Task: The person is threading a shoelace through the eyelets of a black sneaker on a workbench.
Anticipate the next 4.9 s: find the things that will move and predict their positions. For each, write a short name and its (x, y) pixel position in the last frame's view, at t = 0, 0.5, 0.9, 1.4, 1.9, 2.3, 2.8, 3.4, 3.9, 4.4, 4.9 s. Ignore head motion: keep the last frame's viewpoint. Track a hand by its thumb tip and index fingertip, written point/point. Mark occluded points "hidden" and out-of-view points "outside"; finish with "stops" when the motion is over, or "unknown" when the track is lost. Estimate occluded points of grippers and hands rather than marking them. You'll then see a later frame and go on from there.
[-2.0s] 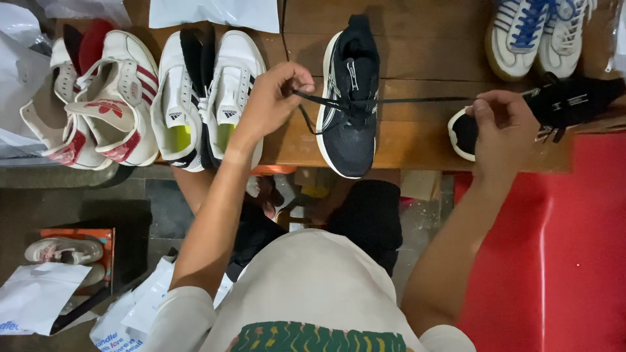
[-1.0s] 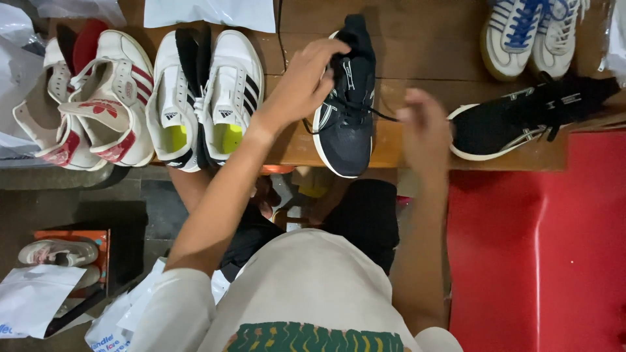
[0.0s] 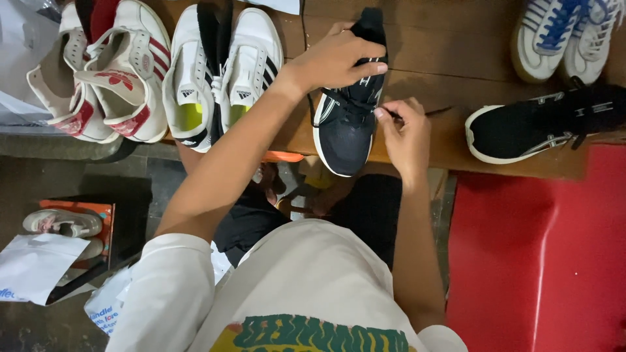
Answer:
black shoelace: (352, 106) (356, 98) (356, 103) (354, 103) (356, 103) (358, 103) (360, 103) (359, 104) (364, 105) (343, 95) (337, 97)
left hand: (385, 67)/(363, 69) (383, 69)/(359, 69) (384, 68)/(374, 55) (363, 84)/(343, 64) (369, 87)/(357, 73) (376, 73)/(374, 52) (374, 68)/(372, 50) (378, 71)/(365, 75) (415, 82)/(426, 38) outside/(316, 8) (266, 18)/(269, 7)
right hand: (379, 111)/(378, 111) (452, 95)/(456, 97) (426, 99)/(429, 85) (367, 104)/(368, 103) (375, 100)/(372, 98) (382, 102)/(379, 99) (381, 99)/(382, 102) (383, 104)/(385, 105) (447, 70)/(446, 67) (359, 122)/(344, 104) (342, 118)/(340, 114)

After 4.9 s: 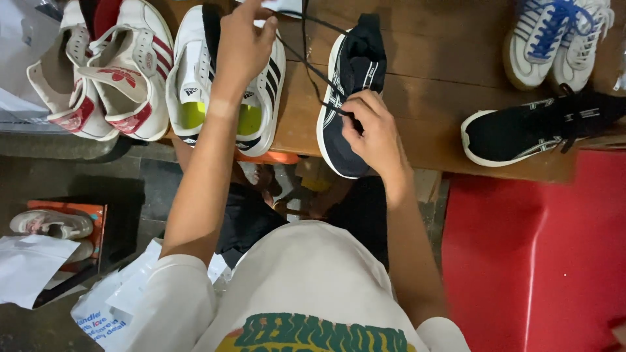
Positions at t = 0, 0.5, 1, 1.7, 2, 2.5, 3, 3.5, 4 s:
black shoelace: (339, 96) (353, 100) (368, 107) (386, 115) (369, 113) (360, 111) (356, 114) stops
left hand: (272, 17)/(274, 7) (318, 41)/(337, 33) (352, 114)/(366, 106) (396, 126)/(391, 125) (361, 123)/(364, 122) (343, 121)/(348, 121) (335, 130)/(340, 134) (305, 138)/(306, 141) (301, 140)/(302, 142)
right hand: (345, 116)/(343, 112) (380, 102)/(398, 89) (515, 103)/(533, 93) (500, 80)/(516, 63) (467, 87)/(470, 77) (382, 118)/(377, 84) (397, 108)/(390, 99) (472, 104)/(470, 95) (488, 106)/(485, 97)

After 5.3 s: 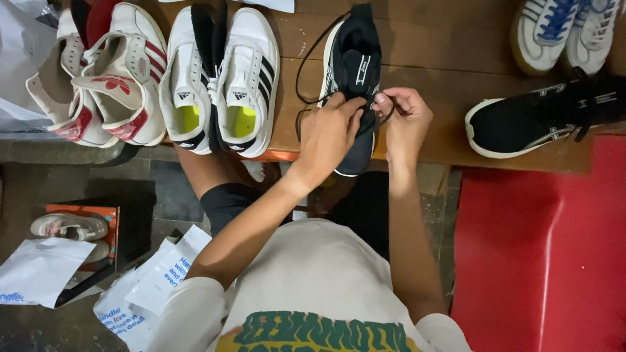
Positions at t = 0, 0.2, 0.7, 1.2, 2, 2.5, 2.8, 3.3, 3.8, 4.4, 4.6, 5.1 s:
black shoelace: (367, 106) (371, 106) (375, 108) (376, 109) (376, 106) (373, 104) (371, 105) (369, 100) (369, 102) (357, 101) stops
left hand: (361, 111)/(365, 102) (368, 106)/(363, 96) (370, 102)/(367, 98) (370, 98)/(370, 97) (374, 101)/(371, 98) (368, 101)/(366, 94) (367, 92)/(360, 96) (364, 94)/(357, 97) (361, 91)/(359, 94) (329, 94)/(325, 97) (305, 97)/(301, 99) (201, 80)/(199, 83)
right hand: (377, 94)/(385, 91) (380, 94)/(387, 92) (381, 95)/(388, 95) (380, 97)/(387, 96) (382, 98)/(385, 88) (381, 100)/(382, 90) (386, 100)/(382, 95) (449, 104)/(448, 100) (514, 101)/(515, 95) (480, 93)/(479, 90) (461, 90)/(462, 89) (410, 104)/(403, 94)

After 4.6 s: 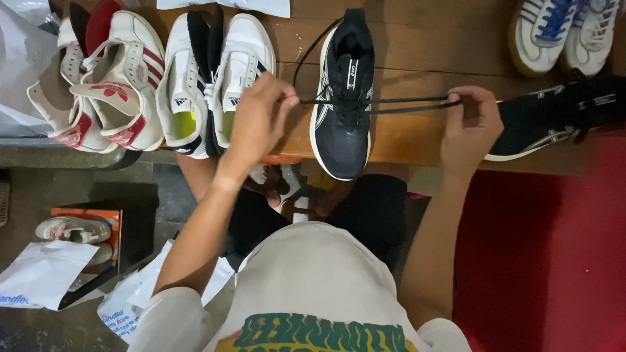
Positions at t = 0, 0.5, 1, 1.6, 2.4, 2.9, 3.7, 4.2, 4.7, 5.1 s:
black shoelace: (348, 104) (346, 102) (343, 103) (344, 103) (342, 103) (341, 102) (341, 102) (336, 106) stops
left hand: (299, 100)/(295, 102) (194, 84)/(193, 88) (93, 84)/(91, 88) (38, 89)/(41, 90) (42, 85)/(44, 91) (40, 89)/(44, 97) (38, 86)/(44, 94) (14, 106)/(29, 113) outside/(22, 94) (13, 69)/(31, 72)
right hand: (455, 92)/(456, 91) (405, 106)/(398, 97) (371, 107)/(367, 104) (367, 108)/(362, 103) (364, 108)/(359, 93) (364, 105)/(365, 95) (367, 102)/(367, 101) (357, 108)/(331, 102) (371, 90)/(339, 80) (344, 111)/(329, 98)

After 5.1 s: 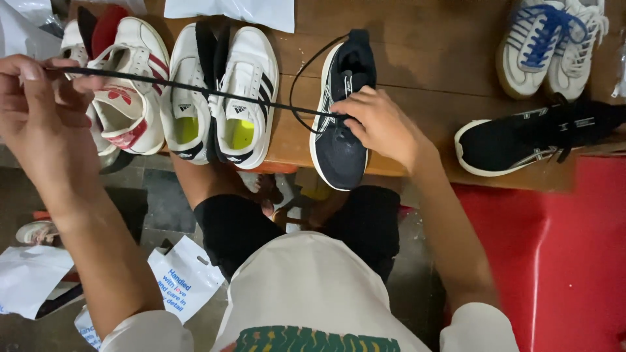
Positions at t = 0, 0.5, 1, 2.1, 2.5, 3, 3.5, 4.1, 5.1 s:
black shoelace: (338, 116) (339, 99) (344, 107) (351, 124) (349, 125) (349, 126) (346, 125) (336, 128) (338, 128)
left hand: (30, 68)/(46, 73) (140, 63)/(148, 70) (335, 114)/(343, 111) (273, 122)/(295, 100) (275, 113)/(291, 103) (278, 123)/(292, 117) stops
right hand: (345, 124)/(331, 111) (350, 106)/(333, 88) (344, 102)/(330, 87) (418, 164)/(408, 149) (409, 169)/(399, 153) (392, 150)/(387, 134) (346, 82)/(337, 70) (342, 102)/(346, 83) (346, 95)/(342, 82)

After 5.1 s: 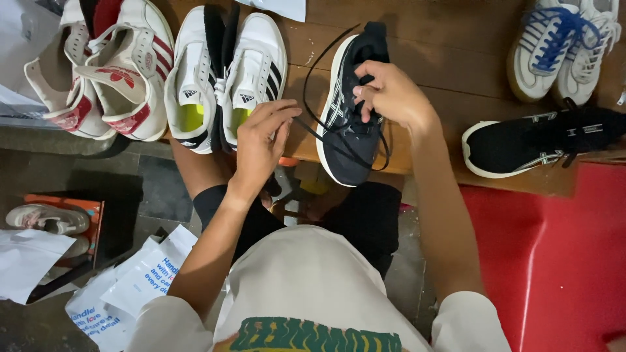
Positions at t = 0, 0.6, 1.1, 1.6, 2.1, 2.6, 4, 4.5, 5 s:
black shoelace: (350, 124) (357, 123) (358, 123) (362, 120) (358, 107) (358, 108) (355, 121) (356, 120) (342, 111)
left hand: (288, 118)/(301, 113) (290, 124)/(304, 116) (256, 104)/(270, 96) (157, 60)/(158, 47) outside (73, 9)/(89, 2) (219, 81)/(221, 74) (329, 97)/(327, 90) (337, 91)/(332, 88)
right hand: (359, 90)/(354, 77) (404, 91)/(400, 89) (378, 127)/(377, 122) (377, 125)/(367, 106) (378, 112)/(363, 103) (382, 110)/(378, 116) (406, 132)/(402, 138) (376, 99)/(377, 95) (356, 94)/(364, 83)

